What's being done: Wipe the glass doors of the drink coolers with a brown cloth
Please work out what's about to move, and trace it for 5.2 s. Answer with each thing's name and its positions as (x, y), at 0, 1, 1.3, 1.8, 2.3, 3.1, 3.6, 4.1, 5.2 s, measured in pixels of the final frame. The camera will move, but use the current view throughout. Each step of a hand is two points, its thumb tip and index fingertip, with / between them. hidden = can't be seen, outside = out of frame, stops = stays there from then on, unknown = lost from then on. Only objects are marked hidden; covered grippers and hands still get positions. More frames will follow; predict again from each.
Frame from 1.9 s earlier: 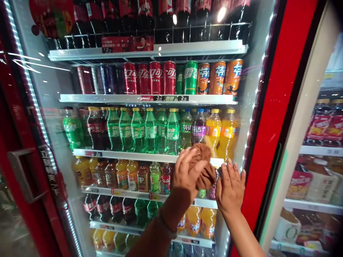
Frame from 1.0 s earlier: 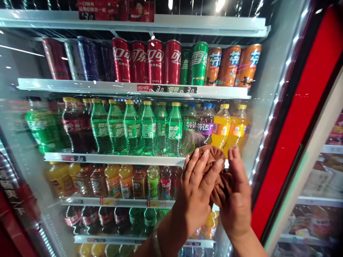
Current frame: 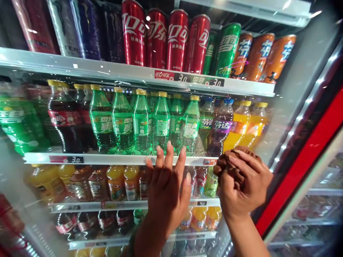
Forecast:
brown cloth: (236, 168) (217, 172) (192, 181) (197, 181) (198, 186) (171, 186) (136, 189) (107, 198) (48, 201)
left hand: (183, 174)/(183, 153) (172, 172)/(176, 153) (168, 174)/(172, 154) (171, 174)/(175, 152) (173, 173)/(173, 152) (139, 171)/(131, 149) (83, 164)/(73, 143) (80, 168)/(81, 150) (35, 182)/(11, 164)
right hand: (225, 168)/(229, 163) (205, 172)/(210, 170) (187, 194)/(187, 188) (190, 190)/(190, 184) (184, 192)/(185, 184) (161, 184)/(162, 180) (131, 189)/(129, 185) (103, 202)/(97, 194) (34, 207)/(41, 195)

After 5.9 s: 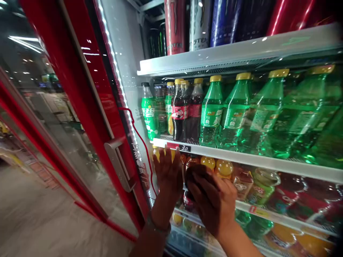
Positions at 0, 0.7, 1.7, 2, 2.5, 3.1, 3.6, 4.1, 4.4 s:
brown cloth: (200, 182) (236, 179) (191, 183) (186, 191) (191, 197) (205, 195) (214, 199) (217, 207) (214, 196)
left hand: (179, 167)/(177, 153) (178, 166)/(180, 151) (171, 176)/(170, 165) (170, 177)/(169, 166) (169, 177)/(170, 167) (177, 185)/(180, 178) (177, 185)/(182, 178) (185, 190)/(188, 181) (193, 193)/(193, 181)
right hand: (196, 186)/(191, 180) (218, 186)/(217, 178) (182, 188)/(180, 181) (181, 196)/(177, 192) (186, 201)/(183, 197) (195, 199)/(194, 194) (205, 203)/(203, 200) (209, 210)/(208, 207) (210, 202)/(207, 200)

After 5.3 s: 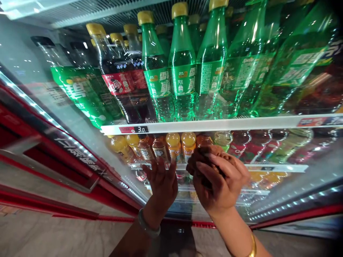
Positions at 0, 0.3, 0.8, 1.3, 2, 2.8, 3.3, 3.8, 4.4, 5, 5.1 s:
brown cloth: (206, 164) (207, 177) (219, 181) (218, 183) (203, 177) (258, 173) (310, 172) outside outside outside outside
left hand: (173, 172)/(175, 163) (181, 174)/(185, 163) (182, 173)/(187, 163) (181, 172)/(186, 163) (185, 171)/(188, 165) (233, 173)/(245, 157) (278, 177)/(299, 159) (304, 177)/(332, 159) (322, 178)/outside (321, 182)/outside (322, 185)/outside
right hand: (199, 171)/(196, 168) (201, 178)/(199, 179) (215, 181)/(213, 182) (213, 185)/(211, 186) (197, 183)/(195, 180) (252, 178)/(250, 178) (301, 179)/(301, 179) (336, 178)/outside outside outside outside

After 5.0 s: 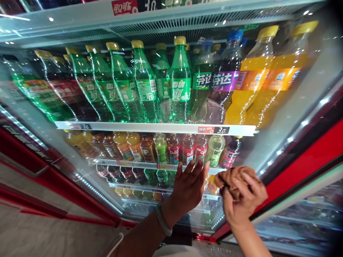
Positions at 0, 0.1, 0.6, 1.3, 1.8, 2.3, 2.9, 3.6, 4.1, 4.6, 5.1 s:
brown cloth: (236, 181) (219, 181) (210, 180) (205, 175) (177, 174) (158, 174) (120, 178) (89, 170) (104, 170) (102, 172) (98, 178)
left hand: (198, 179)/(207, 166) (198, 181)/(206, 167) (192, 181)/(196, 166) (170, 179)/(173, 166) (153, 178)/(154, 166) (133, 176)/(129, 164) (107, 176)/(97, 164) (88, 182)/(80, 169) (96, 179)/(86, 167) (93, 180)/(85, 167) (90, 182)/(85, 169)
right hand: (224, 181)/(231, 178) (212, 183)/(214, 180) (203, 184)/(203, 180) (195, 180)/(196, 178) (170, 179)/(167, 179) (150, 179)/(148, 177) (116, 182)/(111, 181) (84, 178)/(78, 175) (100, 178)/(93, 178) (95, 180)/(88, 175) (93, 184)/(82, 182)

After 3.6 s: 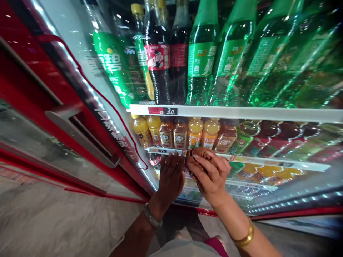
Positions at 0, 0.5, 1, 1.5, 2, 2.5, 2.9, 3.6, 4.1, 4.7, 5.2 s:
brown cloth: (199, 161) (206, 160) (211, 163) (203, 169) (173, 166) (162, 169) (152, 168) (94, 156) (19, 102) hidden hidden
left hand: (182, 172)/(183, 158) (188, 168)/(187, 156) (187, 169)/(188, 156) (182, 172)/(183, 158) (153, 167)/(152, 156) (144, 173)/(142, 162) (136, 175)/(134, 161) (82, 171)/(40, 162) (30, 121)/outside unknown
right hand: (194, 170)/(190, 166) (203, 168)/(200, 169) (201, 171)/(203, 166) (195, 175)/(192, 173) (168, 170)/(163, 168) (157, 172)/(151, 167) (150, 173)/(141, 170) (96, 163)/(84, 154) (33, 115)/outside unknown

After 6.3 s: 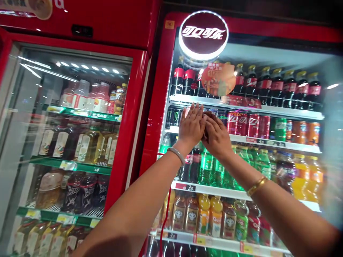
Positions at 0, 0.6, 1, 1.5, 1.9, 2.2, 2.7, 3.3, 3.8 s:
brown cloth: (210, 123) (230, 116) (248, 115) (269, 123) (271, 119) (264, 125) (270, 121) (300, 128) (320, 134)
left hand: (206, 116)/(204, 104) (208, 123)/(207, 107) (234, 119)/(233, 104) (246, 123)/(244, 108) (247, 123)/(246, 108) (247, 123)/(246, 108) (255, 121)/(247, 106) (280, 123)/(276, 107) (307, 135)/(306, 119)
right hand: (204, 131)/(202, 117) (223, 125)/(223, 112) (240, 121)/(238, 112) (262, 127)/(260, 117) (263, 126)/(257, 117) (256, 130)/(256, 122) (268, 125)/(263, 122) (293, 128)/(289, 123) (314, 139)/(310, 131)

